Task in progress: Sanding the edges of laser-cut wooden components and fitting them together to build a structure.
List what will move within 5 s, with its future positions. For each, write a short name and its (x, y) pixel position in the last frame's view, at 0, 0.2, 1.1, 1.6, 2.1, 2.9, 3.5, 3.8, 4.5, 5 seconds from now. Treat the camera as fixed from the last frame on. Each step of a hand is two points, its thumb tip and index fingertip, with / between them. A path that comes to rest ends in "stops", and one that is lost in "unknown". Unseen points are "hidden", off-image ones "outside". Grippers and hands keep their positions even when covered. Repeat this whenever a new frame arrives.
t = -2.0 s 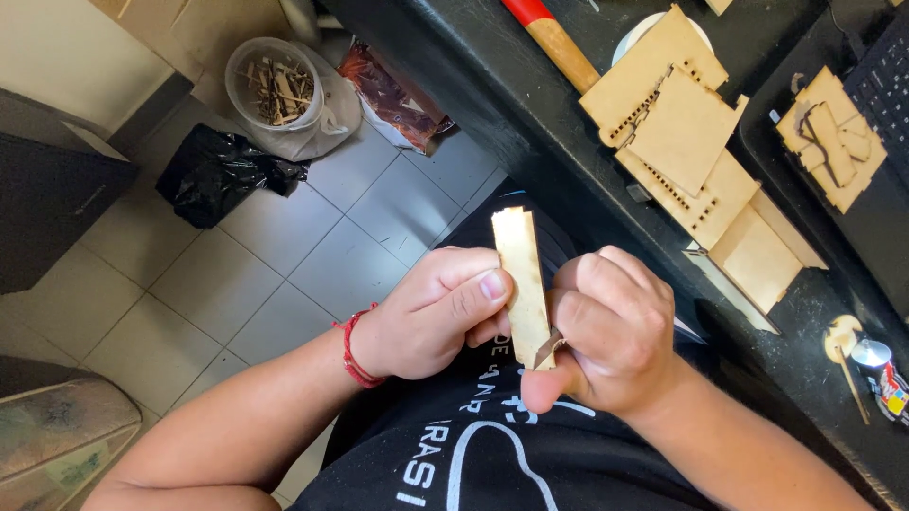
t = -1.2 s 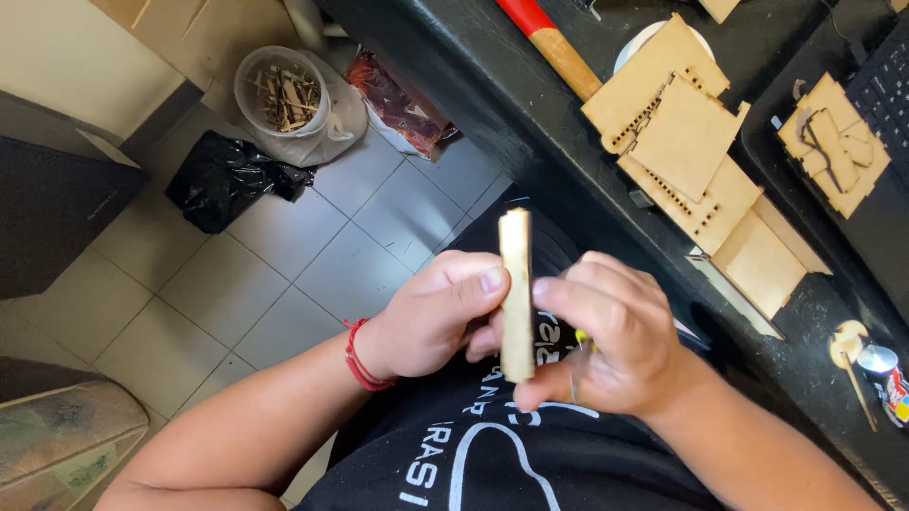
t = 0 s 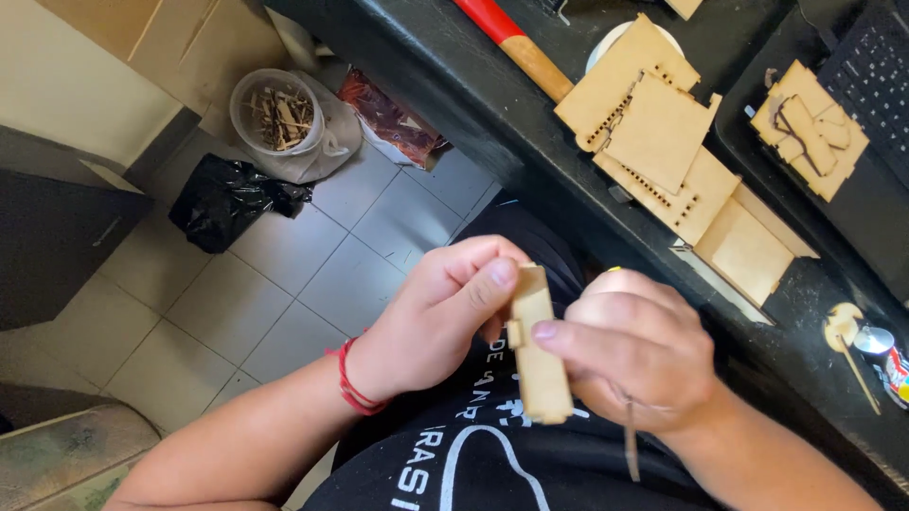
narrow laser-cut wooden strip: (538, 345) (536, 335) (533, 281) (533, 288) (526, 278) (523, 275) (521, 276) (532, 292) (523, 328) (528, 338)
yellow utility knife: (625, 402) (624, 361) (562, 298) (561, 304) (556, 326) (556, 350) (554, 359) (599, 344) (602, 297) (571, 295)
left hand: (512, 264)/(525, 284) (519, 332)/(524, 294) (529, 294)/(514, 333) (528, 299)/(512, 335) (523, 296)/(508, 329) (519, 290)/(507, 326) (516, 288)/(504, 322) (523, 294)/(516, 337) (526, 296)/(517, 314) (532, 291)/(545, 316)
right hand: (561, 337)/(543, 326) (526, 332)/(539, 316) (542, 392)/(564, 303) (532, 397)/(566, 313) (533, 384)/(567, 333) (536, 375)/(567, 338) (523, 388)/(542, 341) (543, 355)/(549, 298) (608, 311)/(557, 273) (590, 303)/(570, 287)

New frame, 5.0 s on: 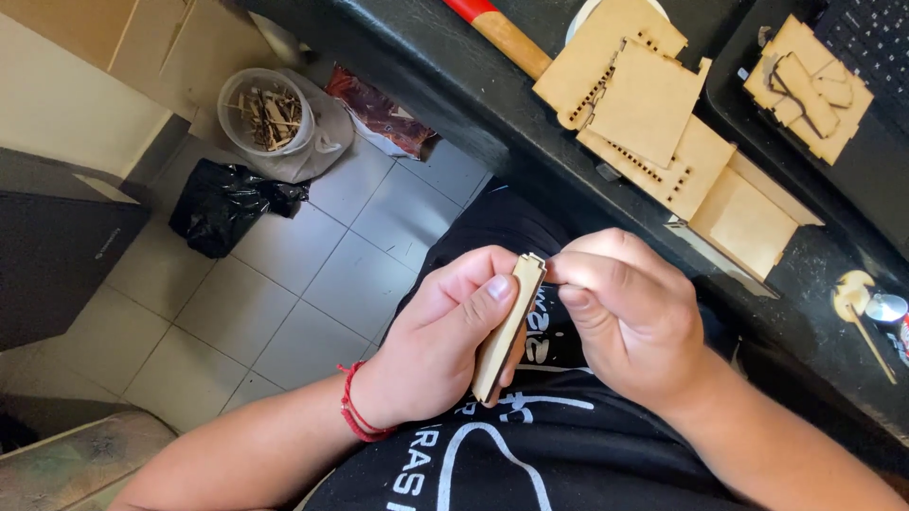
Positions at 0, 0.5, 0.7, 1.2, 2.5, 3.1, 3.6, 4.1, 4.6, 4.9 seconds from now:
narrow laser-cut wooden strip: (510, 328) (503, 318) (508, 319) (492, 294) (551, 361) (551, 377) stops
yellow utility knife: (552, 281) (525, 308) (535, 295) (505, 335) (587, 347) (572, 359) stops
left hand: (509, 279)/(528, 304) (499, 264)/(516, 313) (506, 261)/(507, 334) (484, 240)/(481, 300) (535, 362)/(513, 350) (540, 381)/(505, 356) stops
right hand: (571, 288)/(552, 272) (532, 300)/(530, 273) (538, 287)/(540, 263) (513, 329)/(509, 303) (574, 428)/(573, 353) (558, 437)/(576, 362) (562, 431)/(575, 372) (571, 434)/(575, 374) (560, 428)/(578, 370) (555, 427)/(576, 364)

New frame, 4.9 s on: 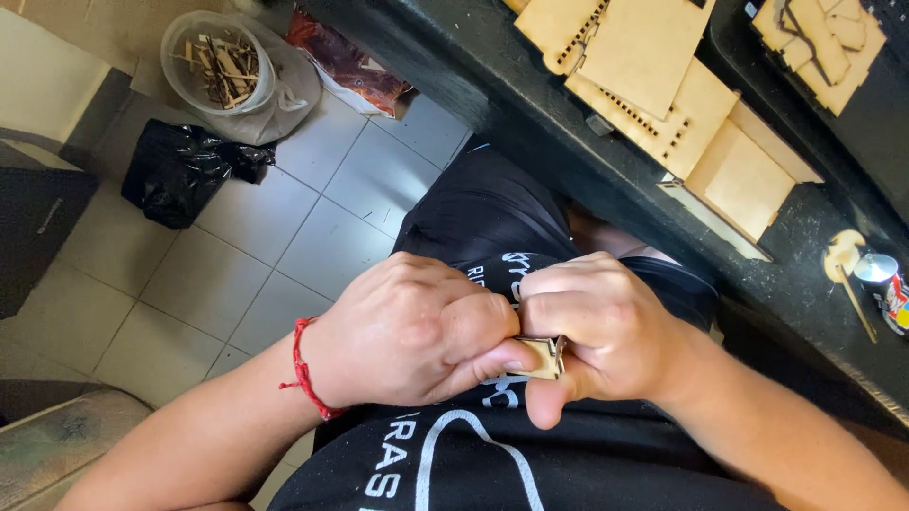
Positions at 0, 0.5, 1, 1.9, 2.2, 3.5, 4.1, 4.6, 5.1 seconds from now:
narrow laser-cut wooden strip: (537, 358) (540, 356) (535, 356) (515, 327) (531, 326) (534, 326) (536, 328) (530, 344) (517, 347)
yellow utility knife: (560, 345) (561, 341) (556, 346) (576, 320) (568, 317) (566, 321) (607, 347) (553, 332) (553, 341)
left hand: (523, 364)/(481, 338) (521, 363)/(481, 340) (518, 359)/(478, 337) (501, 315)/(501, 327) (513, 324)/(505, 335) (516, 325)/(495, 336) (517, 331)/(496, 329) (519, 370)/(500, 321) (491, 346)/(516, 313)
right hand: (539, 419)/(562, 344) (539, 424)/(560, 338) (535, 414)/(557, 344) (524, 384)/(537, 288) (534, 378)/(528, 292) (533, 380)/(527, 282) (580, 428)/(568, 323) (548, 397)/(527, 335) (522, 395)/(536, 318)

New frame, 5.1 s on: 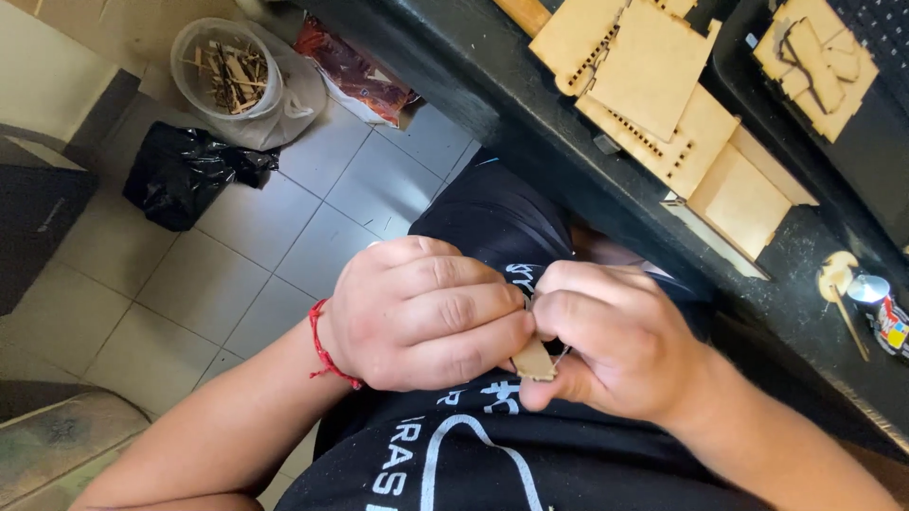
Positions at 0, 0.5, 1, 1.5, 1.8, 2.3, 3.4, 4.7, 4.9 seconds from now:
narrow laser-cut wooden strip: (530, 355) (515, 289) (517, 298) (532, 357) (540, 351) (550, 361) (547, 339) (555, 375) (555, 377)
yellow utility knife: (562, 351) (555, 343) (656, 329) (563, 344) (572, 351) (579, 353) (605, 323) (572, 348) (572, 354)
left hand: (506, 354)/(528, 322) (499, 337)/(523, 309) (501, 321)/(526, 298) (522, 362)/(537, 343) (527, 359)/(527, 345) (534, 370)/(534, 343) (531, 339)/(530, 321) (532, 373)/(522, 357) (533, 376)/(522, 360)
right hand: (534, 402)/(545, 328) (510, 391)/(569, 329) (529, 394)/(582, 335) (553, 413)/(537, 324) (573, 408)/(537, 330) (594, 411)/(537, 334) (561, 403)/(561, 312) (559, 449)/(552, 354) (556, 452)/(545, 356)

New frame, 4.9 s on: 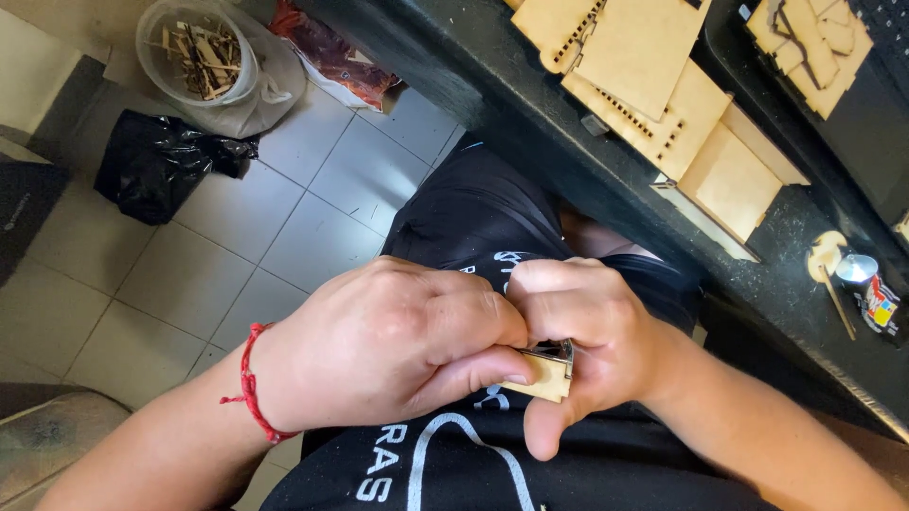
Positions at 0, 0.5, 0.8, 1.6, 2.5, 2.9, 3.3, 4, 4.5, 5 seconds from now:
narrow laser-cut wooden strip: (543, 375) (544, 375) (542, 374) (540, 367) (536, 363) (539, 358) (536, 359) (530, 360) (529, 360) (534, 371)
yellow utility knife: (561, 348) (564, 351) (567, 360) (562, 295) (568, 296) (591, 291) (590, 293) (591, 297) (584, 299) (568, 303)
left hand: (519, 376)/(509, 356) (516, 379)/(502, 354) (517, 379)/(493, 350) (512, 373)/(502, 337) (516, 370)/(497, 332) (519, 369)/(498, 328) (516, 369)/(499, 327) (512, 370)/(493, 327) (513, 367)/(492, 330) (508, 380)/(513, 337)
right hand: (545, 452)/(533, 350) (543, 449)/(539, 346) (533, 436)/(539, 349) (587, 418)/(537, 328) (566, 401)/(520, 321) (562, 405)/(537, 304) (560, 405)/(539, 310) (543, 401)/(537, 307) (545, 404)/(532, 318) (515, 405)/(523, 317)

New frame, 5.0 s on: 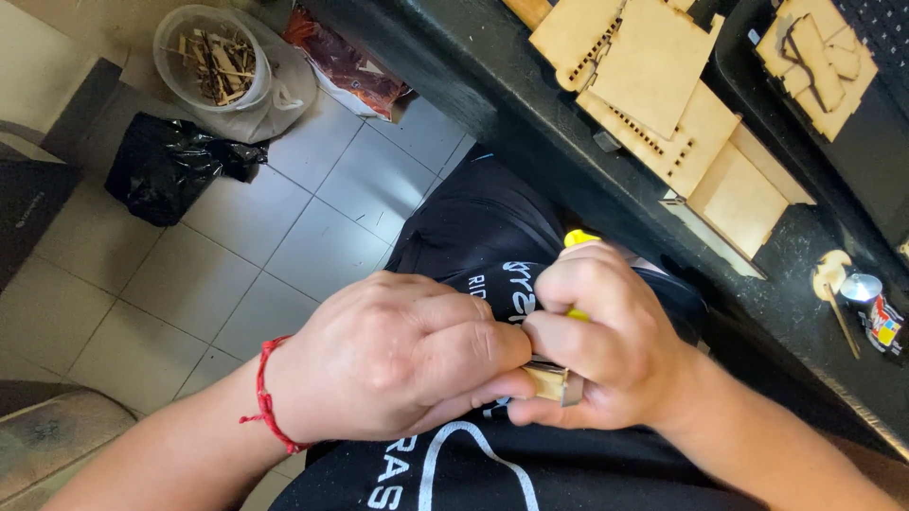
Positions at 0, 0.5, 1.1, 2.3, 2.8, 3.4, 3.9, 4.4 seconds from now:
narrow laser-cut wooden strip: (544, 382) (524, 354) (484, 314) (515, 329) (521, 330) (542, 290) (537, 281) (526, 279)
yellow utility knife: (577, 315) (599, 354) (605, 306) (568, 294) (567, 285) (598, 298) (594, 296) (583, 297)
left hand: (519, 390)/(524, 348) (508, 379)/(511, 315) (486, 332)/(474, 320) (508, 337)/(495, 330) (512, 339)/(502, 324) (515, 315)/(516, 271) (513, 305)/(508, 274) (489, 283)/(495, 282)
right hand: (523, 415)/(531, 328) (535, 385)/(548, 351) (550, 303)/(544, 300) (523, 309)/(538, 338) (521, 306)/(552, 335) (523, 301)/(529, 278) (519, 297)/(514, 287) (506, 288)/(514, 280)

